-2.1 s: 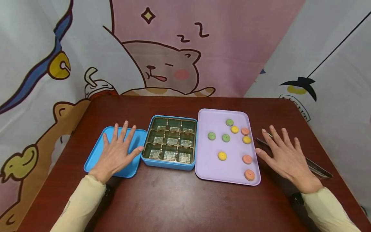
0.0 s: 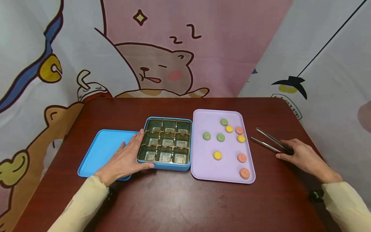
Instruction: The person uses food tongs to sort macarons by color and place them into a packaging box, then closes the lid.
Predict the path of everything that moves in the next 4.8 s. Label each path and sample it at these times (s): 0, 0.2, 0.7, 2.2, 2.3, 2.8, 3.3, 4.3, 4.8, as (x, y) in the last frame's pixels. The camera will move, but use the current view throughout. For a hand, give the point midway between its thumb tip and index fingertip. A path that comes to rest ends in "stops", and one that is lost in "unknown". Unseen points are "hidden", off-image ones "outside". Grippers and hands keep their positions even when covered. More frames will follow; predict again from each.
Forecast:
metal food tongs: (282, 147) (282, 147) (282, 145) (255, 162) (255, 161) (254, 161) (253, 159) (211, 151) (190, 149)
yellow macaron: (217, 155) (217, 155) (217, 155) (217, 155) (217, 155) (218, 155) (215, 151) (173, 149) (155, 150)
right hand: (283, 150) (284, 149) (283, 146) (255, 163) (255, 163) (254, 164) (252, 161) (211, 152) (191, 151)

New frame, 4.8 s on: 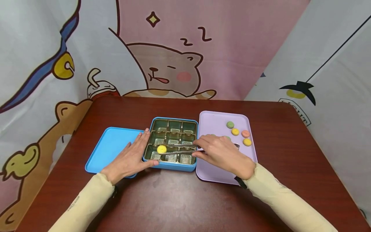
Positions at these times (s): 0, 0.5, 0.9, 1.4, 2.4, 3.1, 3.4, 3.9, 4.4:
metal food tongs: (198, 149) (189, 147) (190, 145) (210, 142) (266, 140) (267, 142) stops
yellow macaron: (162, 150) (155, 151) (156, 153) (154, 156) stops
right hand: (198, 151) (188, 150) (189, 149) (209, 144) (269, 143) (274, 148) (272, 148) stops

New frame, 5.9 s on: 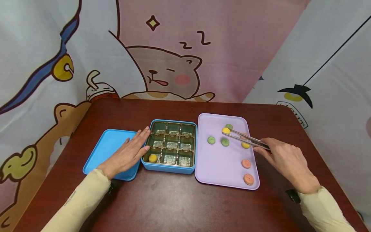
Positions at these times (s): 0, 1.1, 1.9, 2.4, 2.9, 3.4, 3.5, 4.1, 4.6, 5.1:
metal food tongs: (259, 143) (229, 136) (214, 136) (203, 138) (196, 138) (193, 139) (193, 139) (191, 139) (196, 138) (217, 136)
yellow macaron: (225, 131) (192, 125) (176, 129) (166, 133) (159, 136) (157, 138) (157, 138) (157, 144) stops
right hand: (263, 148) (233, 140) (216, 141) (205, 143) (197, 142) (195, 144) (194, 144) (193, 144) (198, 141) (218, 139)

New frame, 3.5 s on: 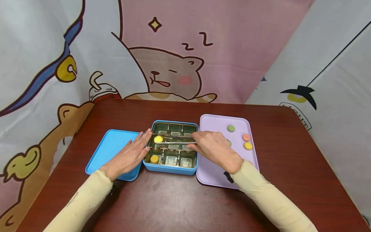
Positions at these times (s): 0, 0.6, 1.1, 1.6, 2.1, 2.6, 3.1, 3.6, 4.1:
metal food tongs: (194, 140) (193, 140) (198, 140) (219, 137) (239, 139) (256, 142) (272, 146) (280, 151) (283, 159)
right hand: (196, 145) (194, 145) (199, 142) (220, 140) (241, 142) (261, 146) (276, 149) (284, 153) (286, 162)

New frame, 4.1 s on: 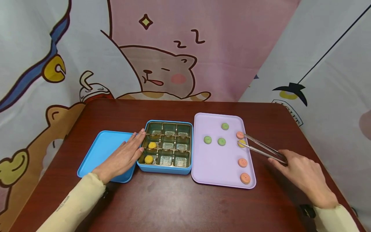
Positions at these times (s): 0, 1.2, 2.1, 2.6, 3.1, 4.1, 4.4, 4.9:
metal food tongs: (276, 156) (274, 160) (273, 159) (273, 159) (272, 158) (257, 150) (252, 148) (242, 145)
yellow macaron: (242, 143) (239, 146) (236, 146) (237, 145) (235, 142) (220, 136) (214, 133) (204, 132)
right hand: (279, 158) (276, 164) (275, 164) (274, 163) (273, 162) (258, 153) (251, 151) (242, 147)

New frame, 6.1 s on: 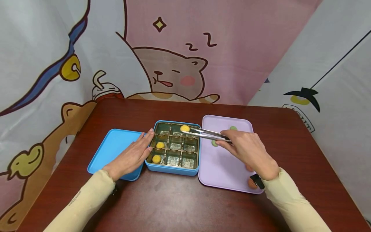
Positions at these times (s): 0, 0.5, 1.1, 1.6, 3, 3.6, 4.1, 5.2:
metal food tongs: (223, 137) (211, 135) (204, 132) (199, 130) (195, 131) (209, 128) (229, 131) (251, 146)
yellow macaron: (185, 129) (173, 129) (167, 127) (164, 125) (163, 133) stops
right hand: (223, 142) (211, 140) (205, 137) (199, 133) (197, 135) (210, 132) (230, 134) (253, 149)

